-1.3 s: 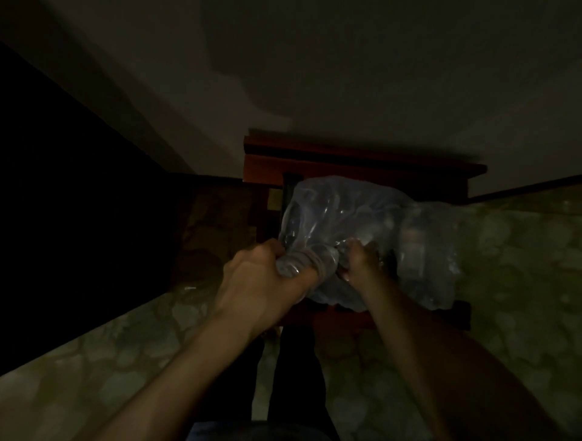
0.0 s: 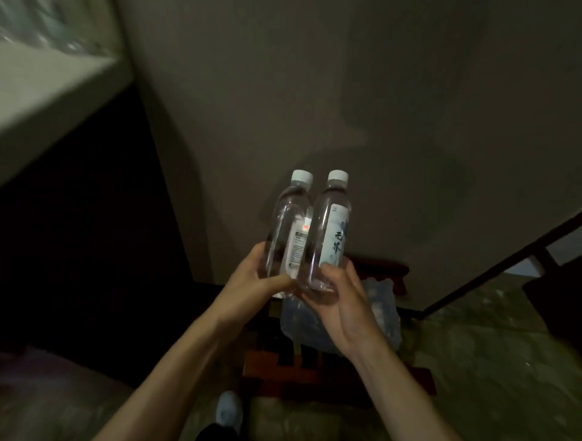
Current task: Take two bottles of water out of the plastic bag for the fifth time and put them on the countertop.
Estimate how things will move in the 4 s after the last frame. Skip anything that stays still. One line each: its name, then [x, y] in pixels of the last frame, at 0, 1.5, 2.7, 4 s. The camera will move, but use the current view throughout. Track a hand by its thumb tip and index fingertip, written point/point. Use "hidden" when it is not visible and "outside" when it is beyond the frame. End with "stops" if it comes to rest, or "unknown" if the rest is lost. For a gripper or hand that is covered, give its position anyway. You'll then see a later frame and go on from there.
clear water bottle with white cap: [288, 232] outside outside outside
clear water bottle with white cap: [328, 233] outside outside outside
left hand: [303, 282]/[293, 246] outside outside outside
right hand: [317, 265]/[316, 247] outside outside outside

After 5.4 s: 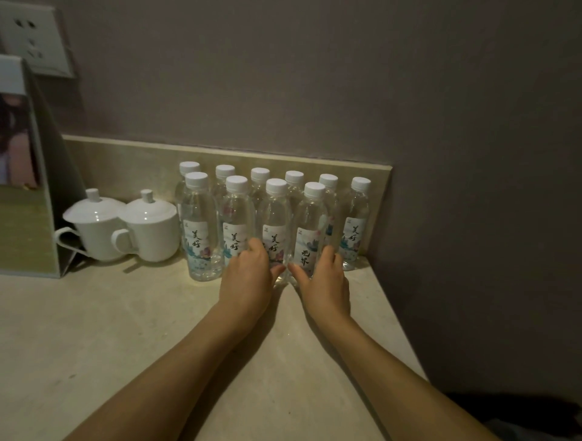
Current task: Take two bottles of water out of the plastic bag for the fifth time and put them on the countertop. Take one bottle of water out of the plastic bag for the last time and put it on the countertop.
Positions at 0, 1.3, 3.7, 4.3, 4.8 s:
left hand: [286, 263]/[263, 252] outside outside outside outside
right hand: [291, 260]/[320, 247] outside outside outside outside

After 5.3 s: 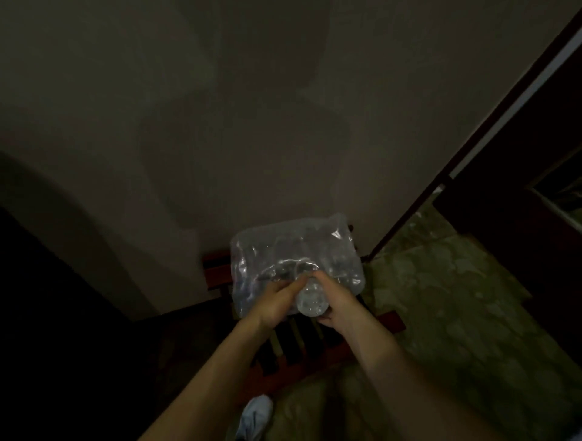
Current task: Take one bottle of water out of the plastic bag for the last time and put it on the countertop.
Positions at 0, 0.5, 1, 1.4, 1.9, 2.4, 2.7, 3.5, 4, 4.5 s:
clear water bottle with white cap: [311, 293] [314, 298] [321, 291] [244, 229] outside hidden hidden outside outside outside
translucent plastic bag: [296, 261] [314, 297] [312, 292] [301, 335] [301, 335] hidden hidden hidden hidden hidden
left hand: [306, 273]/[309, 284] [289, 308]/[289, 308] [297, 283]/[307, 290] [267, 223]/[257, 236] outside unknown
right hand: [305, 271]/[306, 284] [309, 279]/[312, 295] [315, 277]/[322, 287] [240, 246]/[255, 223] outside unknown

